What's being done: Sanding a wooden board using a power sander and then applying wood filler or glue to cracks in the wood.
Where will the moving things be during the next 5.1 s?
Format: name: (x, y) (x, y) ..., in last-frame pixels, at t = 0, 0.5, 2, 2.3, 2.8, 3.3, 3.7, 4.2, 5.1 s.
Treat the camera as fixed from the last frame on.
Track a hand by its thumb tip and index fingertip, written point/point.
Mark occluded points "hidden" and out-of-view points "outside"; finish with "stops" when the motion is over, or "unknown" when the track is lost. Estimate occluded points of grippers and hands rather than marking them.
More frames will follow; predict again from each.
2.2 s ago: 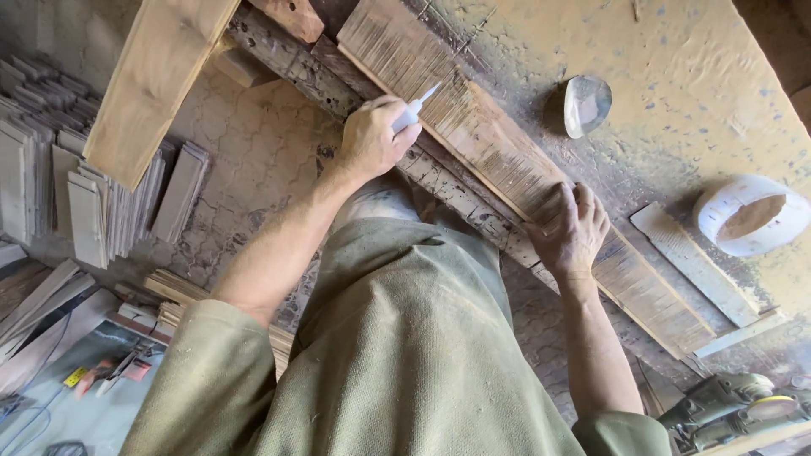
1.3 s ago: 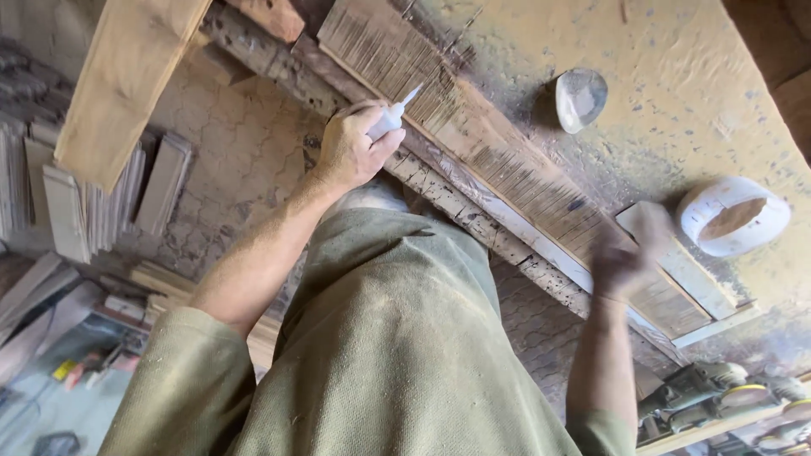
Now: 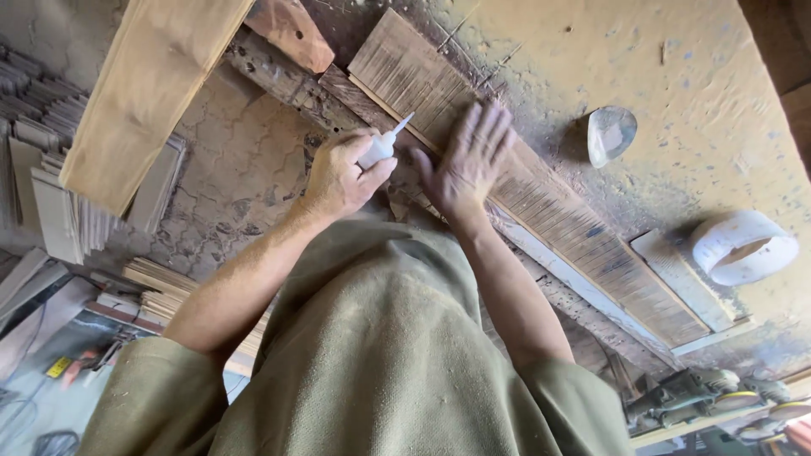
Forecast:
small white glue bottle: (379, 148) (436, 134) (403, 116) (386, 122) (413, 179) (397, 164) (368, 143) (353, 131) (438, 123)
folded sandpaper disc: (610, 134) (610, 134) (610, 134) (610, 134) (610, 134) (610, 134) (616, 134) (449, 120) (549, 195)
left hand: (392, 152)/(379, 158) (441, 144)/(427, 146) (410, 130)/(397, 132) (396, 131)/(375, 140) (426, 189)/(408, 197) (416, 171)/(398, 172) (385, 152)/(365, 155) (373, 140)/(349, 147) (450, 133)/(432, 136)
right hand: (410, 149)/(478, 105) (481, 196)/(550, 166) (484, 190)/(544, 162) (590, 211)/(626, 204) (755, 227)/(731, 248) (471, 153)/(472, 146) (598, 153)/(613, 125) (438, 139)/(427, 106) (535, 199)/(546, 176)

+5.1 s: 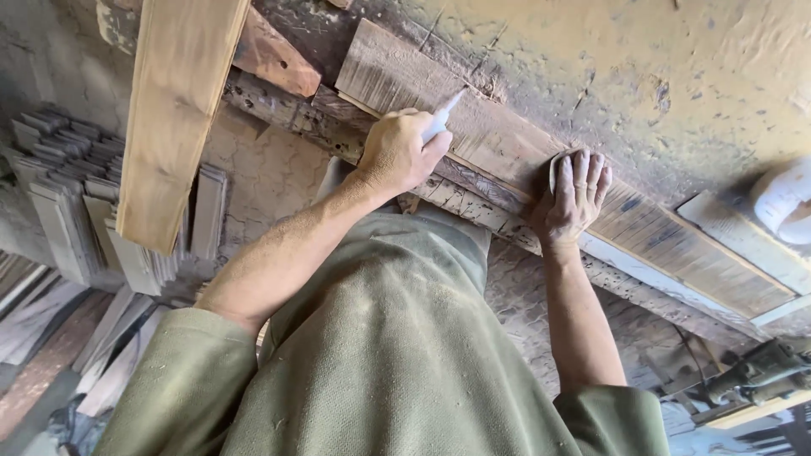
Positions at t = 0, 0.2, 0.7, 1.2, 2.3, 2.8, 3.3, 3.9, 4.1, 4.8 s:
small white glue bottle: (435, 124) (436, 136) (426, 130) (435, 134) (454, 186) (520, 205) (507, 227) (665, 316) (686, 335) (733, 323)
folded sandpaper disc: (570, 174) (568, 173) (569, 171) (566, 172) (700, 147) (660, 178) stops
left hand: (447, 132)/(431, 138) (448, 146)/(432, 151) (433, 141)/(421, 145) (444, 143)/(433, 141) (466, 194)/(449, 196) (528, 215)/(516, 207) (515, 235)/(508, 227) (667, 322)/(668, 314) (688, 339)/(689, 333) (734, 333)/(720, 320)
right hand: (555, 181)/(562, 155) (552, 181)/(561, 153) (551, 179)/(561, 152) (550, 180)/(560, 154) (634, 171)/(702, 161) (621, 201)/(665, 187) (781, 175)/(773, 181) (744, 301)/(746, 301) (702, 295)/(753, 303) (701, 305)/(750, 308)

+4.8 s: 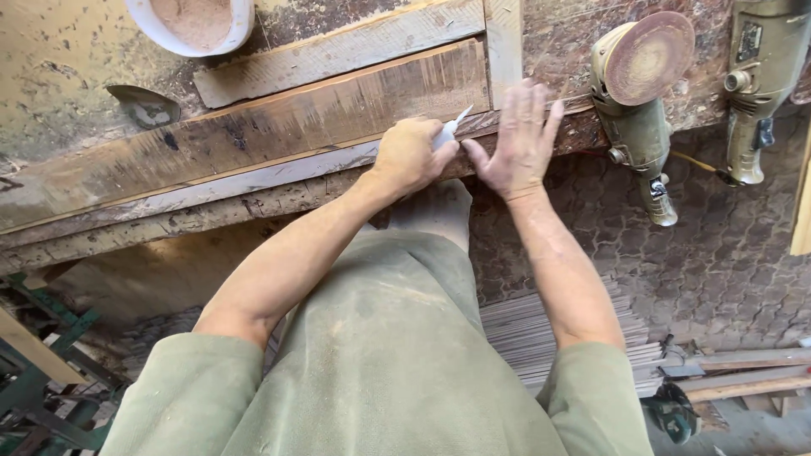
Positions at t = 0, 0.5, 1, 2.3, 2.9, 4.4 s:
small white glue bottle: (444, 136) (457, 131) (430, 137) (213, 301) (98, 295) outside
long wooden board: (228, 142) (228, 142) (228, 142) (223, 109) (231, 121) (247, 103)
left hand: (452, 145)/(434, 144) (463, 140)/(445, 144) (435, 145)/(420, 152) (217, 297)/(234, 306) (105, 292)/(112, 297) outside/(2, 238)
right hand: (462, 136)/(512, 90) (468, 134)/(519, 89) (467, 133)/(518, 89) (239, 167)/(207, 138) (195, 169)/(163, 121) (360, 151)/(395, 122)

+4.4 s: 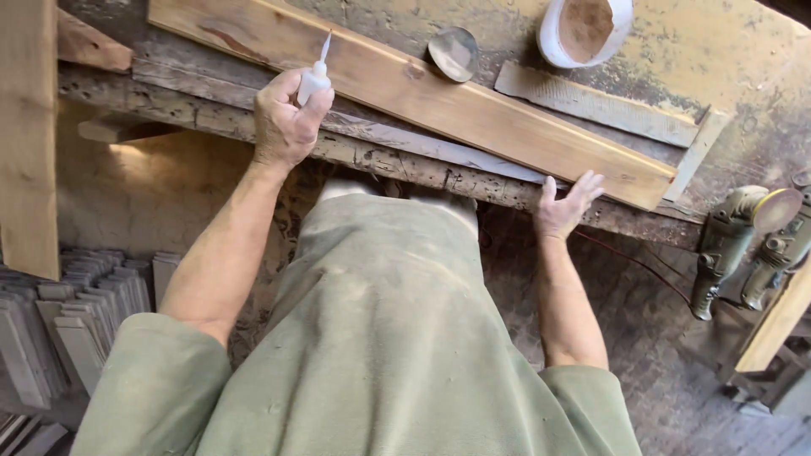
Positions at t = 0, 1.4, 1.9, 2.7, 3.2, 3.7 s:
small white glue bottle: (314, 84) (357, 163) (448, 175) (612, 181) (605, 183) (648, 179)
long wooden board: (412, 91) (383, 94) (421, 119) stops
left hand: (329, 91)/(326, 87) (372, 169)/(364, 160) (465, 176)/(453, 172) (625, 187)/(605, 187) (620, 191)/(597, 191) (662, 184)/(640, 183)
right hand: (549, 177)/(592, 170) (418, 185)/(429, 160) unknown

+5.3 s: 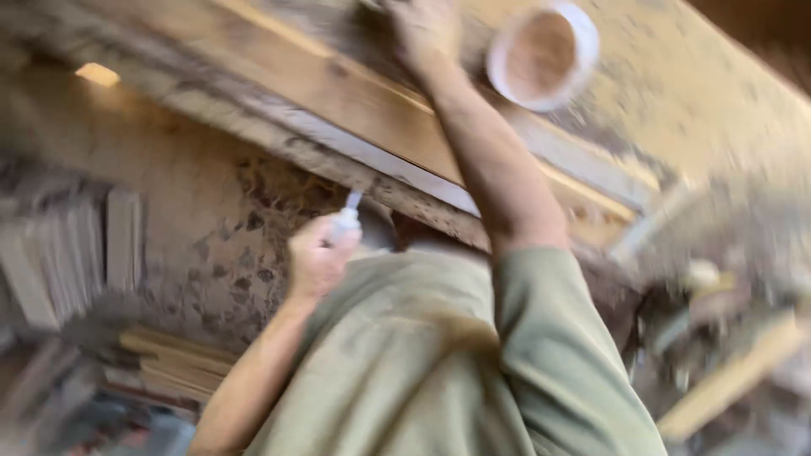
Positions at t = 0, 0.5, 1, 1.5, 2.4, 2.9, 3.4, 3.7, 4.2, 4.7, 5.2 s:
small white glue bottle: (342, 225) (393, 176) (439, 204) (456, 207) (536, 230) (572, 230) (585, 227) (579, 222) (587, 217) (590, 231) (608, 232)
folded sandpaper disc: (387, 6) (617, 232) (662, 233) (606, 230) (657, 227) (678, 242) (652, 254) (660, 255) (686, 235) (669, 243) (693, 289)
left hand: (355, 231)/(351, 216) (395, 189)/(397, 174) (450, 219)/(445, 206) (467, 218)/(462, 208) (546, 242)/(541, 231) (581, 243)/(573, 234) (592, 242)/(585, 234) (588, 236)/(581, 227) (587, 230)/(590, 218) (597, 244)/(593, 227) (618, 244)/(598, 235)
right hand: (398, 26)/(395, 13) (577, 228)/(584, 213) (602, 223)/(618, 217) (572, 224)/(585, 204) (593, 220)/(599, 202) (620, 247)/(624, 234) (592, 248)/(613, 257) (615, 249)/(619, 248) (635, 235)/(644, 227) (619, 245)/(621, 238) (643, 274)/(657, 274)

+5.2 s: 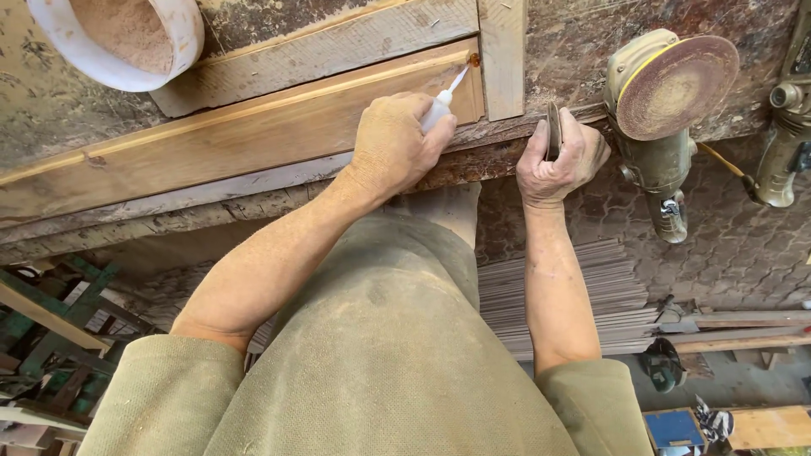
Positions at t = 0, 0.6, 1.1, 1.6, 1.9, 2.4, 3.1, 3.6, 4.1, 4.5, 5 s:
small white glue bottle: (435, 113) (408, 130) (374, 153) (375, 148) (363, 162) (364, 160) (352, 169) (217, 200) (122, 197) (137, 191) (94, 232)
folded sandpaper disc: (553, 132) (552, 133) (552, 133) (550, 132) (552, 134) (551, 132) (553, 134) (576, 114) (474, 180) (379, 187) (298, 189)
left hand: (452, 121)/(433, 122) (425, 135)/(405, 147) (387, 158)/(371, 172) (387, 150)/(379, 163) (378, 166)/(363, 177) (375, 164)/(366, 179) (355, 175)/(353, 180) (219, 197)/(232, 212) (119, 195)/(137, 197) (131, 194)/(150, 194) (90, 232)/(109, 233)
right hand: (540, 121)/(560, 107) (540, 121)/(561, 110) (538, 121)/(560, 111) (538, 122)/(557, 112) (536, 122)/(557, 112) (541, 126)/(555, 114) (539, 128)/(552, 122) (561, 113)/(583, 107) (455, 168)/(476, 165) (360, 182)/(381, 182) (289, 189)/(306, 190)

